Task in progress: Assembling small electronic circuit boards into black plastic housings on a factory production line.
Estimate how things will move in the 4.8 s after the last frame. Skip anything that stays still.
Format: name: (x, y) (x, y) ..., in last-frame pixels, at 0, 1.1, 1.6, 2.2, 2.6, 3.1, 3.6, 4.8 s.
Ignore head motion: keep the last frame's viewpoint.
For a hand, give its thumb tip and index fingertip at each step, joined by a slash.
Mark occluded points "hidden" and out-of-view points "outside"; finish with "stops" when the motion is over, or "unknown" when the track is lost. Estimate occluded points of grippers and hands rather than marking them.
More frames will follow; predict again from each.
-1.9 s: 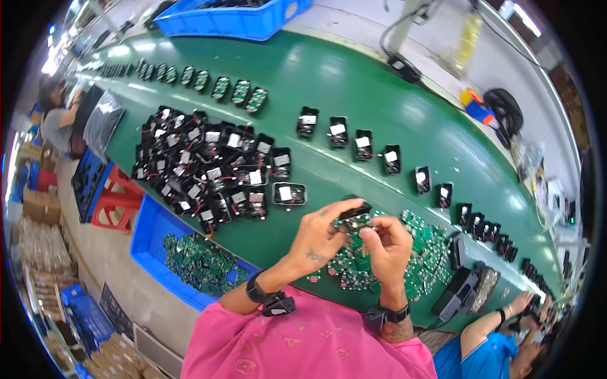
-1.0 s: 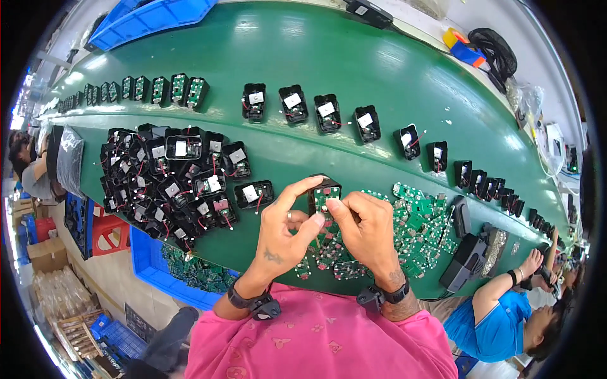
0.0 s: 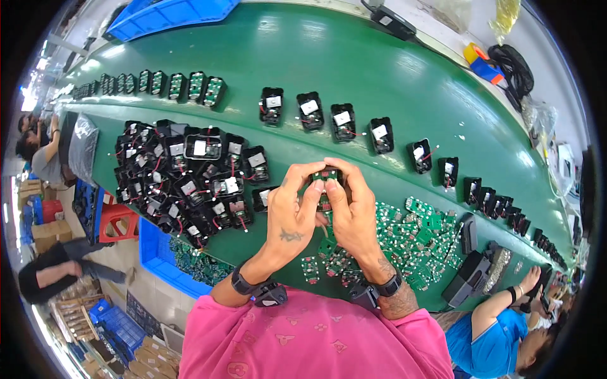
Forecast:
black plastic housing: (326, 187) (240, 96) stops
green circuit board: (325, 189) hidden (240, 95) stops
black plastic housing: (271, 106) (269, 103) (313, 187) (357, 200) (360, 203) (364, 204) (369, 204) (370, 221)
green circuit board: hidden hidden (383, 192) (366, 209) (360, 220) (366, 214) (371, 213) (374, 230)
left hand: (318, 183)/(318, 165) (264, 126)/(276, 81) (290, 202)/(313, 157) (356, 222)/(360, 217) (360, 230)/(359, 188) (365, 226)/(365, 184) (370, 222)/(371, 186) (362, 238)/(386, 204)
right hand: (330, 183)/(328, 161) (349, 226)/(350, 212) (385, 198)/(388, 188) (380, 210)/(375, 203) (372, 219)/(370, 210) (374, 219)/(378, 207) (375, 220)/(374, 214) (381, 239)/(387, 240)

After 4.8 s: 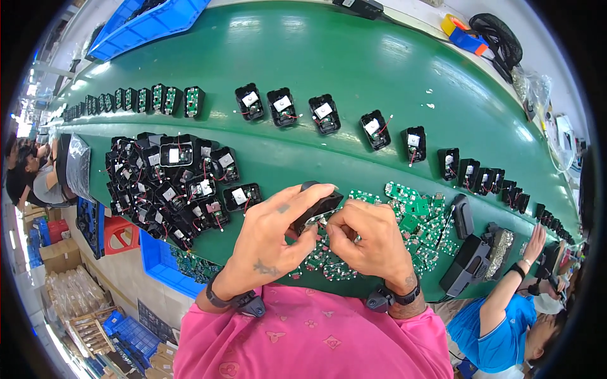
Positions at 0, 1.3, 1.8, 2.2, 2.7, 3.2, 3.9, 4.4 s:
black plastic housing: (316, 208) (324, 209) (332, 206) (338, 215) (338, 210) (336, 201) (347, 201) (337, 200)
green circuit board: (321, 217) (331, 219) (337, 222) (341, 232) (345, 222) (340, 217) (345, 220) (337, 205)
left hand: (309, 227)/(329, 186) (313, 230)/(332, 192) (323, 230)/(336, 189) (330, 237)/(345, 198) (329, 228)/(345, 193) (335, 222)/(348, 181) (331, 208)/(351, 181) (332, 202)/(330, 177)
right hand: (333, 227)/(339, 229) (338, 230)/(344, 230) (348, 230)/(351, 231) (351, 237)/(354, 240) (347, 229)/(351, 232) (363, 210)/(371, 216) (356, 214)/(362, 227) (346, 203)/(356, 202)

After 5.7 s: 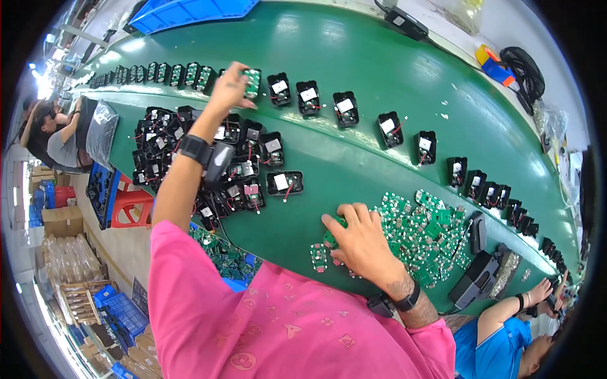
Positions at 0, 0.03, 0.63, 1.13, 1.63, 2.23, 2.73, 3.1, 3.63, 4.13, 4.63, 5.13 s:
black plastic housing: (279, 90) (279, 90) (284, 88) (338, 188) (356, 196) (365, 200) (376, 207) (382, 210) (382, 206) (384, 210) (380, 201) (382, 202)
green circuit board: hidden hidden (370, 197) (376, 199) (380, 215) (368, 216) (370, 208) (374, 211) (374, 214) (377, 220) (378, 204) (394, 217)
left hand: (246, 76)/(247, 67) (250, 77)/(250, 69) (277, 105)/(278, 69) (328, 216)/(345, 183) (357, 208)/(361, 202) (366, 226)/(379, 201) (370, 218)/(377, 185) (376, 222)/(385, 184) (370, 221)/(381, 178) (366, 228)/(391, 191) (375, 219)/(379, 185) (373, 221)/(391, 191)
right hand: (337, 247)/(335, 221) (336, 248)/(333, 224) (372, 192)/(368, 195) (380, 207)/(373, 190) (387, 220)/(382, 202) (376, 219)/(381, 202) (378, 214)/(382, 200) (375, 214)/(375, 207) (383, 223)/(389, 223) (382, 227)/(388, 230) (393, 211)/(398, 209) (400, 213)/(398, 226)

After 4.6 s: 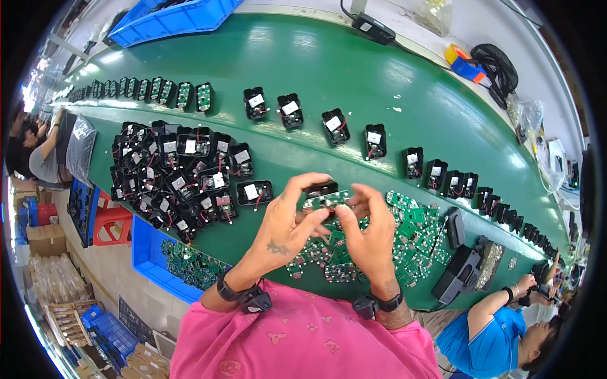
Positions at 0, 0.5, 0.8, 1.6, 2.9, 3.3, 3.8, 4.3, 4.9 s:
black plastic housing: (322, 194) (326, 196) (342, 194) (333, 202) hidden hidden hidden hidden hidden
green circuit board: (327, 201) (345, 212) (336, 215) (333, 204) hidden hidden hidden hidden hidden
black plastic housing: (255, 103) (255, 103) (255, 103) (255, 103) (256, 100) (265, 140) (308, 201) (336, 211) (346, 203)
green circuit board: hidden hidden hidden hidden (306, 255) (320, 225) (350, 216) (347, 209) (346, 210)
left hand: (324, 216)/(326, 180) (325, 219)/(340, 186) (320, 206)/(341, 175) (327, 199)/(331, 179) (259, 122)/(261, 78) (272, 158)/(284, 124) (319, 216)/(322, 217) (344, 227)/(338, 186) (348, 223)/(346, 185)
right hand: (345, 207)/(351, 204) (352, 207)/(352, 222) (341, 215)/(343, 221) (338, 200)/(340, 174) (311, 263)/(311, 246) (323, 231)/(336, 226) (363, 207)/(355, 205) (358, 208)/(358, 198) (357, 218)/(359, 201)

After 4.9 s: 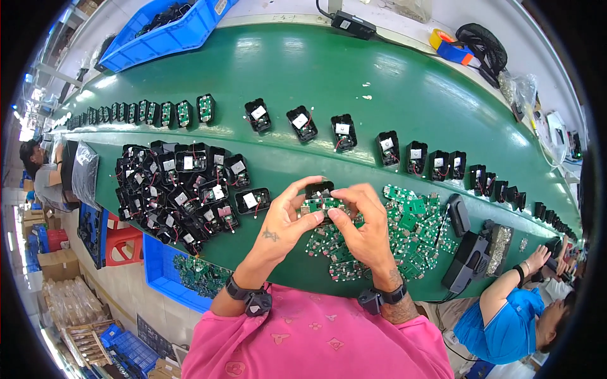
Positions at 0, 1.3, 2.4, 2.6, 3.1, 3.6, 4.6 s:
black plastic housing: (320, 197) (327, 200) (342, 197) (342, 193) stops
green circuit board: (323, 205) (330, 211) (338, 208) (344, 211) (337, 200) stops
left hand: (325, 217)/(322, 180) (316, 218)/(327, 182) (320, 219)/(331, 187) (328, 212)/(342, 184) (328, 208)/(332, 177) (331, 198)/(334, 179) (327, 198)/(330, 182)
right hand: (335, 211)/(335, 194) (334, 221)/(337, 219) (338, 207)/(339, 212) (347, 211)/(356, 226) (341, 204)/(351, 216) (344, 199)/(344, 172) (337, 197)/(336, 175)

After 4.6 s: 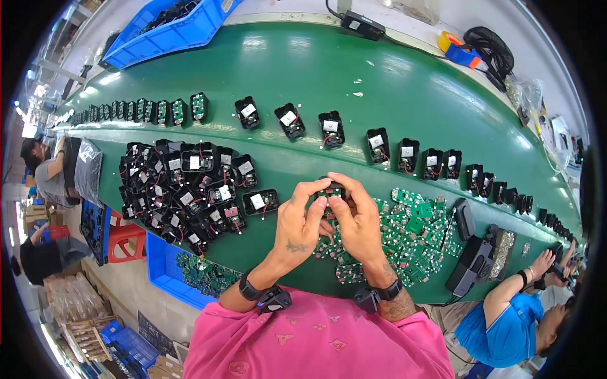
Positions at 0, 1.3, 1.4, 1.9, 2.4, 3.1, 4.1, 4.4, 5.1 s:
black plastic housing: (248, 113) (254, 112) (250, 114) (270, 179) (337, 198) (371, 201) (385, 204) (353, 195) (371, 205)
green circuit board: hidden hidden (337, 223) (357, 208) (367, 207) (376, 203) (383, 206) (359, 209) (367, 220)
left hand: (321, 200)/(325, 182) (251, 131)/(254, 92) (252, 130)/(253, 95) (233, 186)/(274, 155) (334, 216)/(343, 209) (369, 225)/(366, 174) (381, 218)/(386, 176) (353, 220)/(344, 173) (358, 227)/(371, 183)
right hand: (332, 199)/(331, 176) (337, 238)/(341, 217) (337, 236)/(339, 217) (358, 212)/(360, 193) (377, 208)/(373, 193) (383, 209)/(390, 186) (398, 202)/(394, 198) (369, 220)/(372, 221) (373, 233)/(378, 234)

